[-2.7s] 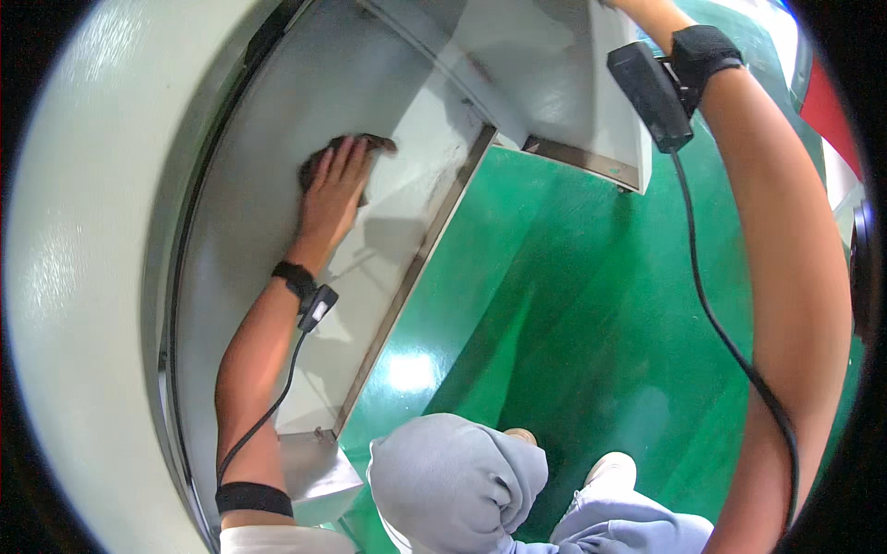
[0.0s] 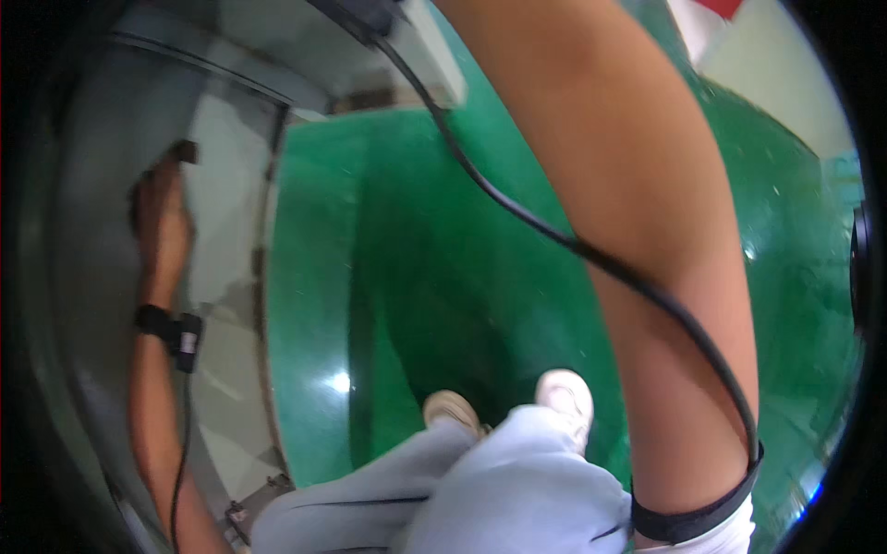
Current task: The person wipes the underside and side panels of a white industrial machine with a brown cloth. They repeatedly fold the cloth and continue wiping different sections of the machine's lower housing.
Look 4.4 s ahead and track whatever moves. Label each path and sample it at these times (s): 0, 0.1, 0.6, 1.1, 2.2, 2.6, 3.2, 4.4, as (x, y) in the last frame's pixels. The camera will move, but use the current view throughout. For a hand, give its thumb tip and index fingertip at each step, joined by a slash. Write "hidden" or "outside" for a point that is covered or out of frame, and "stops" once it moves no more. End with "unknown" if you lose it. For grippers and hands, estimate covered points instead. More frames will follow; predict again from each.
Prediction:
brown cloth: (164, 180) (163, 168) (226, 132) (246, 136) (245, 164) (241, 156) (245, 140) (256, 144)
left hand: (167, 203)/(173, 160) (169, 195)/(176, 153) (250, 157)/(246, 126) (262, 156)/(267, 129) (261, 179)/(260, 156) (252, 178)/(249, 156) (257, 159)/(248, 140) (259, 167)/(259, 142)

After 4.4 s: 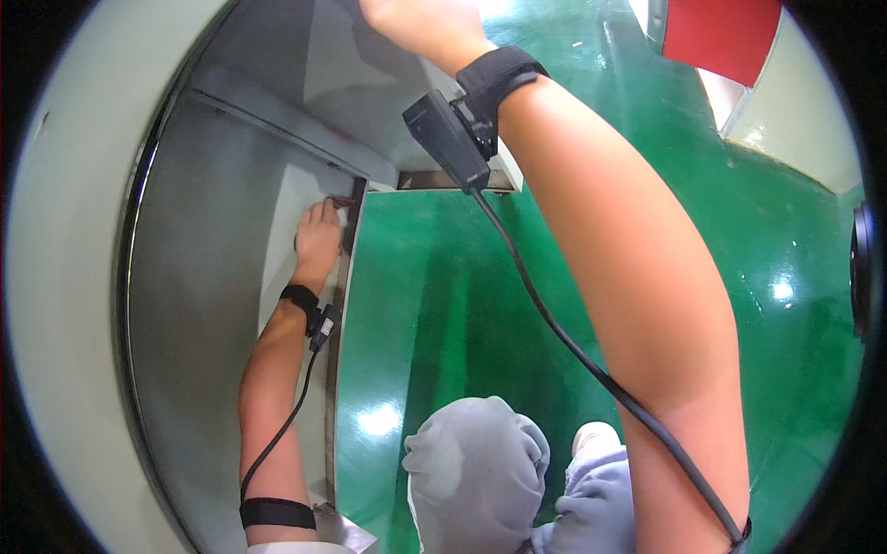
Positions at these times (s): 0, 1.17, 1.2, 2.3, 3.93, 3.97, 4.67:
brown cloth: (327, 212) (315, 334) (317, 331) (386, 360) (228, 336) (226, 323) (228, 350)
left hand: (331, 235)/(331, 211) (303, 335)/(292, 330) (300, 339)/(289, 331) (375, 359)/(373, 368) (431, 363)/(425, 375) (431, 364)/(425, 376) (319, 376)/(304, 385)
right hand: outside outside outside outside (226, 320)/(223, 344) (228, 302)/(225, 327) (226, 334)/(222, 354)

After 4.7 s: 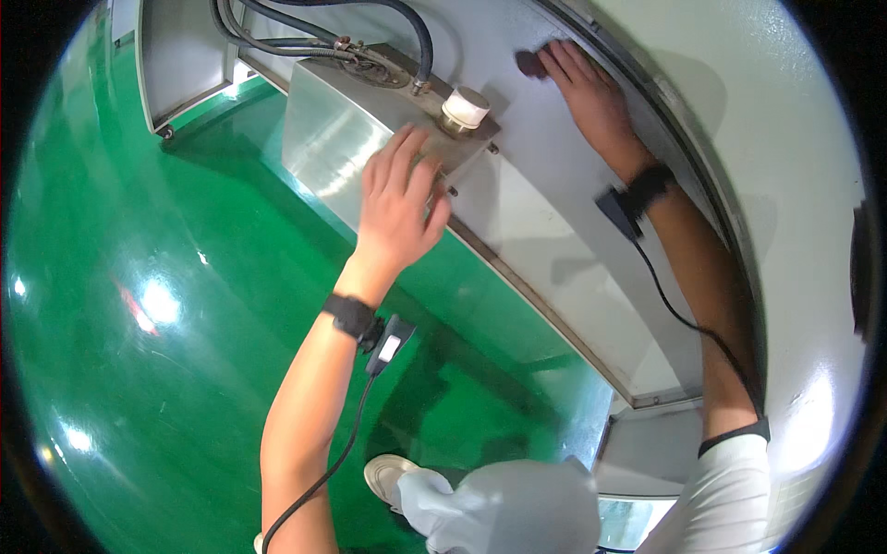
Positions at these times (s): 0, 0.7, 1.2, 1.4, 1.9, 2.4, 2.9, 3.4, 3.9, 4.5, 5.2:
brown cloth: (543, 62) (529, 179) (538, 220) (576, 101) (555, 235) (577, 159) (602, 174) (572, 253) (577, 255) (509, 180) (661, 299)
left hand: (427, 195)/(431, 157) (456, 187)/(463, 150) (461, 185)/(468, 156) (458, 182)/(462, 155) (462, 186)/(468, 159) (454, 180)/(460, 156) (449, 181)/(455, 158) (445, 175)/(449, 157) (454, 176)/(449, 162) (454, 188)/(466, 160) (474, 197)/(496, 170)
right hand: (570, 79)/(549, 49) (523, 175)/(509, 154) (541, 225)/(524, 210) (565, 132)/(564, 110) (558, 249)/(550, 229) (570, 198)/(566, 172) (613, 199)/(600, 175) (579, 260)/(572, 242) (584, 270)/(573, 247) (530, 205)/(509, 188) (668, 312)/(653, 296)

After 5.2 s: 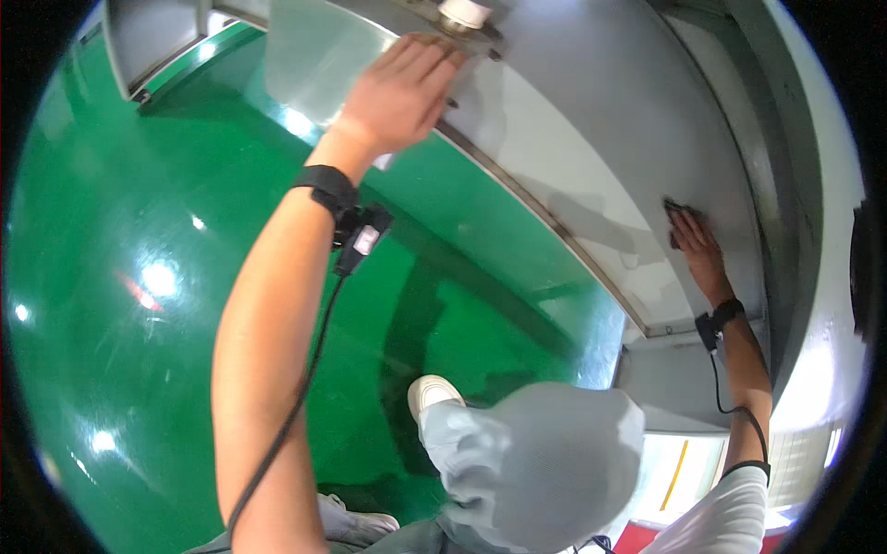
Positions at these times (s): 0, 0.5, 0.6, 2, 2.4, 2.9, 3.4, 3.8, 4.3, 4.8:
brown cloth: (679, 222) (597, 146) (569, 133) (632, 272) (632, 287) (637, 255) (614, 262) (619, 266) (690, 266) (670, 264)
left hand: (442, 88)/(465, 56) (420, 83)/(443, 54) (418, 80)/(442, 52) (406, 85)/(426, 50) (399, 82)/(424, 49) (398, 76)/(416, 43) (399, 74)/(407, 42) (394, 81)/(410, 46) (388, 85)/(406, 50) (391, 84)/(405, 50)
right hand: (686, 238)/(670, 218) (613, 170)/(590, 146) (576, 162)/(555, 141) (636, 264)/(622, 257) (639, 274)/(618, 264) (658, 268)/(637, 254) (614, 278)/(602, 258) (615, 280)/(605, 258) (678, 288)/(679, 258) (671, 288)/(682, 261)

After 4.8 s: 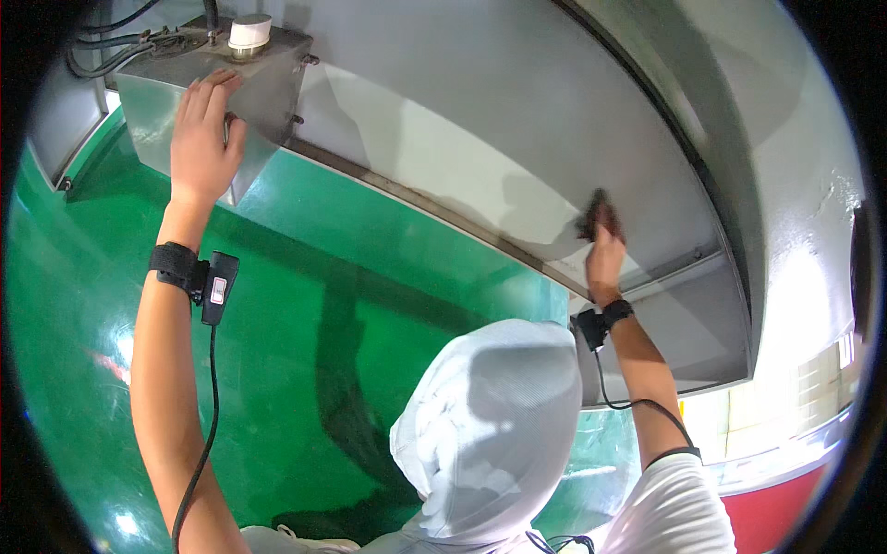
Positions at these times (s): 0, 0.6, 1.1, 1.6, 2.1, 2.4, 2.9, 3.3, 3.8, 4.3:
brown cloth: (597, 216) (578, 65) (678, 186) (496, 172) (536, 229) (556, 237) (558, 231) (618, 282) (639, 298) (613, 289)
left hand: (233, 115)/(238, 79) (222, 105)/(218, 71) (250, 113)/(248, 73) (245, 106)/(239, 63) (237, 111)/(228, 71) (240, 106)/(231, 64) (236, 112)/(226, 71) (237, 117)/(230, 72) (235, 106)/(231, 65) (241, 116)/(233, 75)
right hand: (606, 241)/(609, 209) (574, 101)/(586, 54) (668, 199)/(686, 168) (508, 201)/(480, 178) (553, 254)/(525, 244) (562, 254)/(534, 243) (566, 253)/(538, 239) (623, 297)/(613, 271) (596, 285)/(599, 275) (601, 284)/(599, 279)

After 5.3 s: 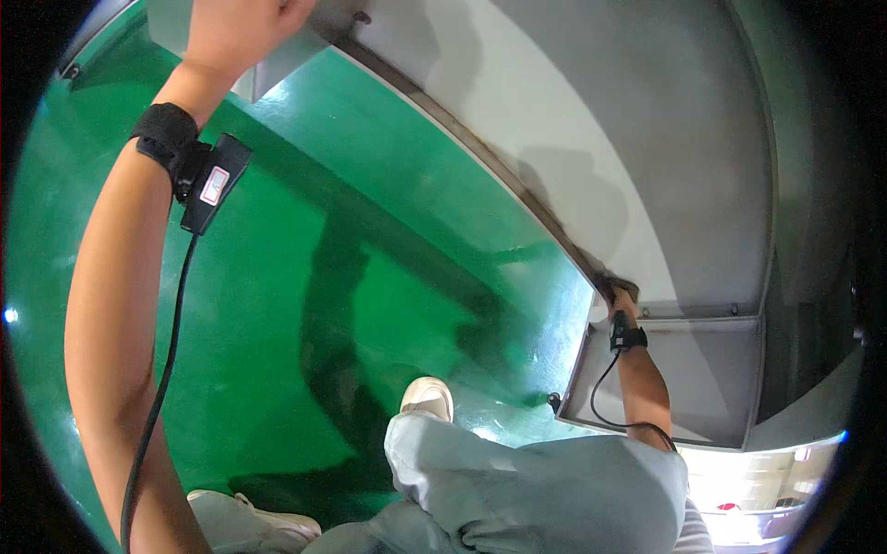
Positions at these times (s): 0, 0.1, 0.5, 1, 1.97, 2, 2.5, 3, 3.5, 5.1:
brown cloth: (615, 288) (611, 289) (577, 240) (605, 295) (527, 217) (530, 220) (581, 274) (555, 255) (504, 199) (498, 180)
right hand: (611, 291)/(613, 287) (591, 276)/(591, 272) (568, 238)/(582, 239) (613, 305)/(621, 295) (544, 243)/(552, 222) (541, 240)/(549, 218) (579, 276)/(578, 269) (560, 251)/(561, 242) (510, 200)/(521, 180) (502, 178)/(515, 172)

